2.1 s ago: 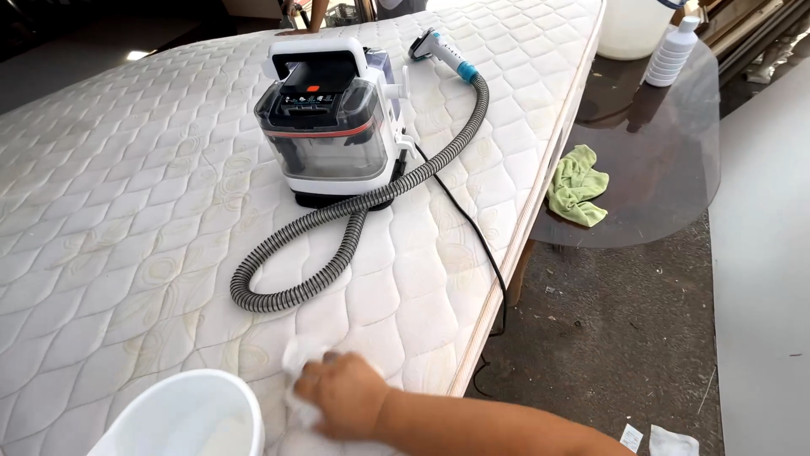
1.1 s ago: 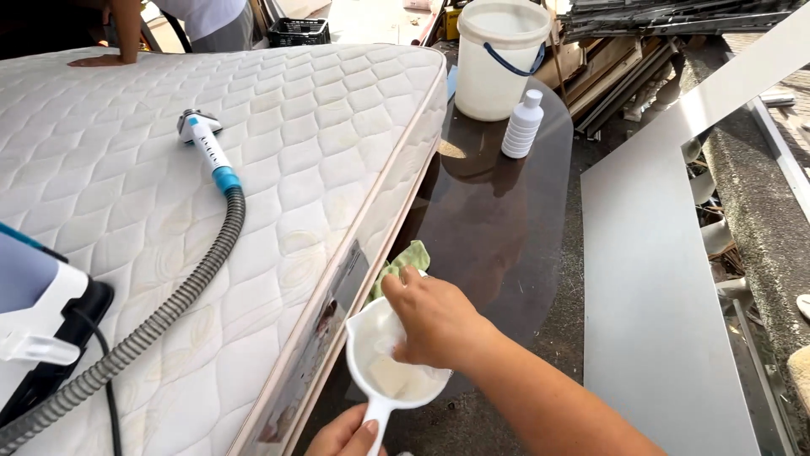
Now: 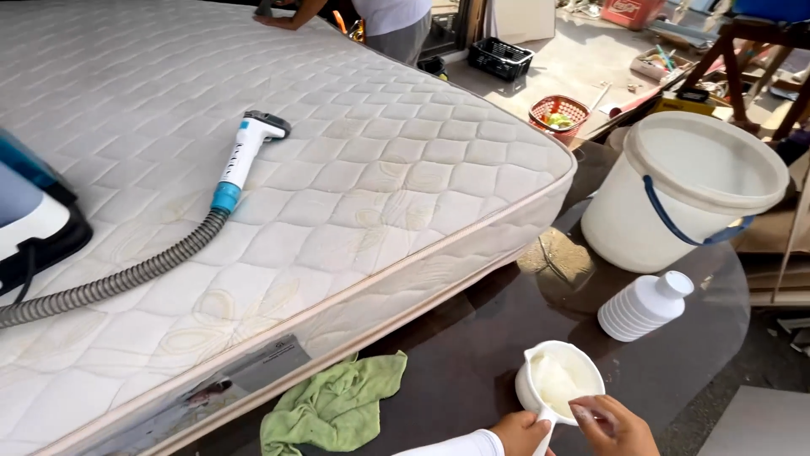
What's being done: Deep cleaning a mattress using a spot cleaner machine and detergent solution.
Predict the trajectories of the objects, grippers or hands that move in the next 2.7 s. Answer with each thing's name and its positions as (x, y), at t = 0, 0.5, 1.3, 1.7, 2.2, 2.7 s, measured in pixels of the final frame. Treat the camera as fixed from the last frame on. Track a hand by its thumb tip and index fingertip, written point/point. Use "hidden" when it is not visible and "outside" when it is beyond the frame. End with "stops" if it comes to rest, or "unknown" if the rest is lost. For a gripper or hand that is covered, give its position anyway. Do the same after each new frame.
white plastic dipper: (561, 383) hidden hidden hidden (545, 355) (545, 355)
white and blue cleaner nozzle with hose: (244, 155) (244, 155) (301, 163) (285, 162) (287, 206) (321, 230)
left hand: (545, 422)/(548, 433) (197, 359)/(209, 335) outside outside (281, 181)/(294, 185) (347, 206)/(343, 231)
right hand: (574, 408)/(571, 409) (469, 279)/(460, 256) (308, 154)/(330, 163) (292, 160)/(302, 163) (294, 192)/(303, 191) (383, 232)/(384, 233)

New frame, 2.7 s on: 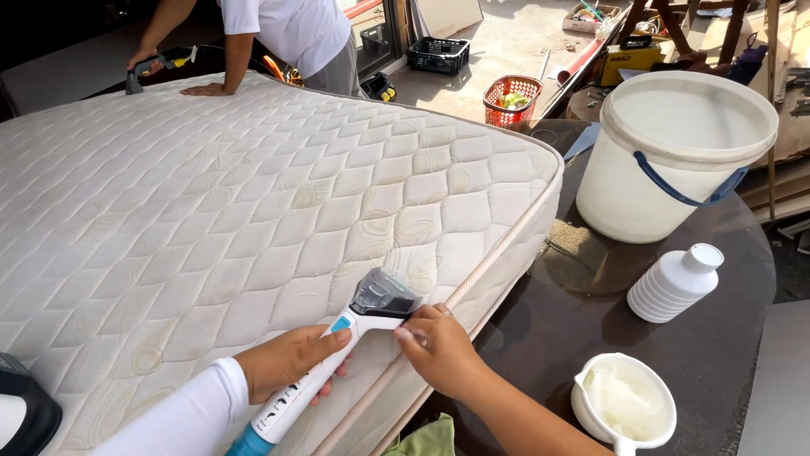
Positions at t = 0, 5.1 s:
white and blue cleaner nozzle with hose: (323, 364) (385, 148)
left hand: (348, 331)/(349, 351) (400, 100)/(401, 149)

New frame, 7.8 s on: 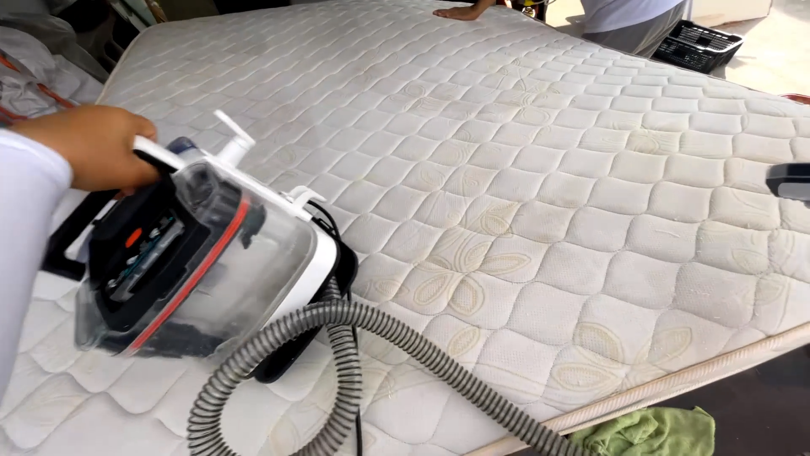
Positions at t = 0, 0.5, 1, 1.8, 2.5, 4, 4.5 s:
white and blue cleaner nozzle with hose: hidden outside (721, 215) (628, 208) (567, 168) (550, 157) (459, 217)
spot cleaner machine: (209, 253) (202, 271) stops

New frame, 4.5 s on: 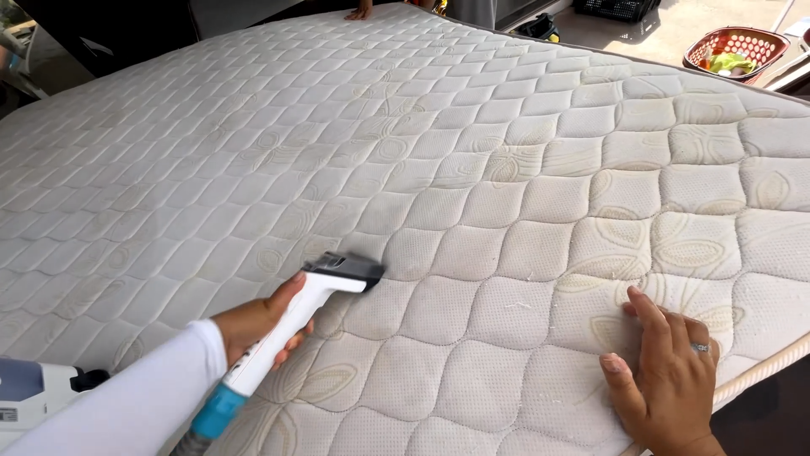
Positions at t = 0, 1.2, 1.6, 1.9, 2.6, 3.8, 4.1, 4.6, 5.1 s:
white and blue cleaner nozzle with hose: (289, 326) (296, 303) (272, 278) (358, 189) (391, 177) (259, 317) (455, 204) (286, 348) (322, 315)
left hand: (304, 276)/(305, 336) (314, 314)/(267, 290) (290, 292)/(257, 274) (361, 203)/(347, 175) (397, 195)/(382, 166) (285, 320)/(264, 286) (458, 228)/(448, 195) (312, 352)/(291, 313) (343, 328)/(326, 288)
right hand: (603, 353)/(637, 293) (624, 361)/(667, 312) (618, 354)/(657, 303) (604, 347)/(640, 297) (617, 349)/(650, 294) (615, 352)/(646, 296) (610, 356)/(640, 298) stops

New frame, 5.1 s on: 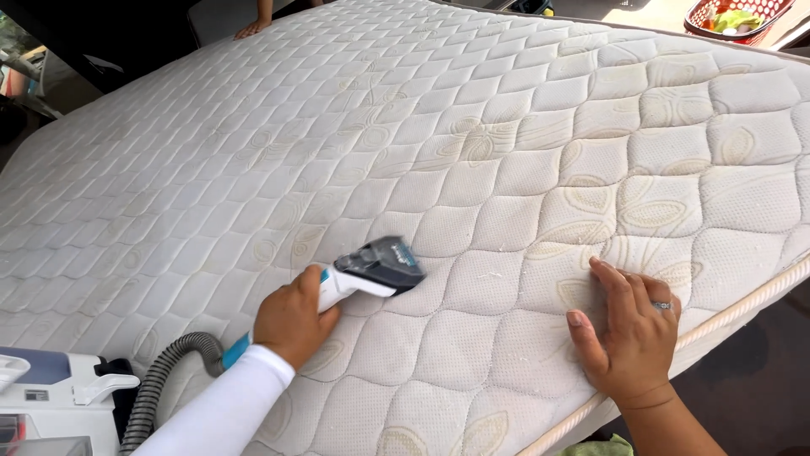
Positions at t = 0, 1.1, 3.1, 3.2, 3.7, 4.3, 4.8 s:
white and blue cleaner nozzle with hose: (319, 293) (489, 169) (405, 305) (496, 259) (353, 365) (540, 293) (477, 348)
left hand: (339, 303)/(321, 269) (489, 187)/(485, 155) (419, 327)/(402, 297) (497, 271)/(496, 240) (351, 389)/(351, 342) (524, 305)/(534, 272) (465, 355)/(481, 315)
right hand: (567, 312)/(595, 261) (568, 310)/(594, 263) outside outside outside outside outside

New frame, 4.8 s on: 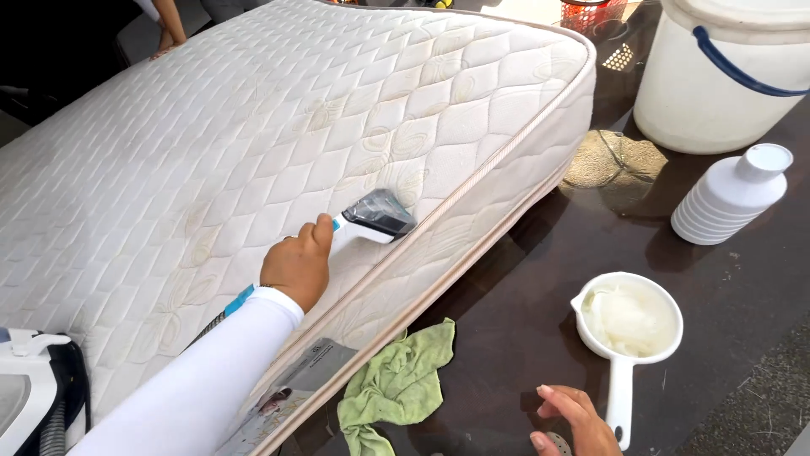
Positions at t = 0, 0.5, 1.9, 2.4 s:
white and blue cleaner nozzle with hose: (323, 244) (425, 183) (419, 366) (540, 243)
left hand: (315, 251)/(322, 219) (416, 189)/(423, 162) (412, 382)/(423, 328) (485, 313)/(469, 295)
right hand: (533, 428)/(547, 389) (640, 425)/(664, 384) (450, 348)/(418, 333) (579, 217)/(556, 217)

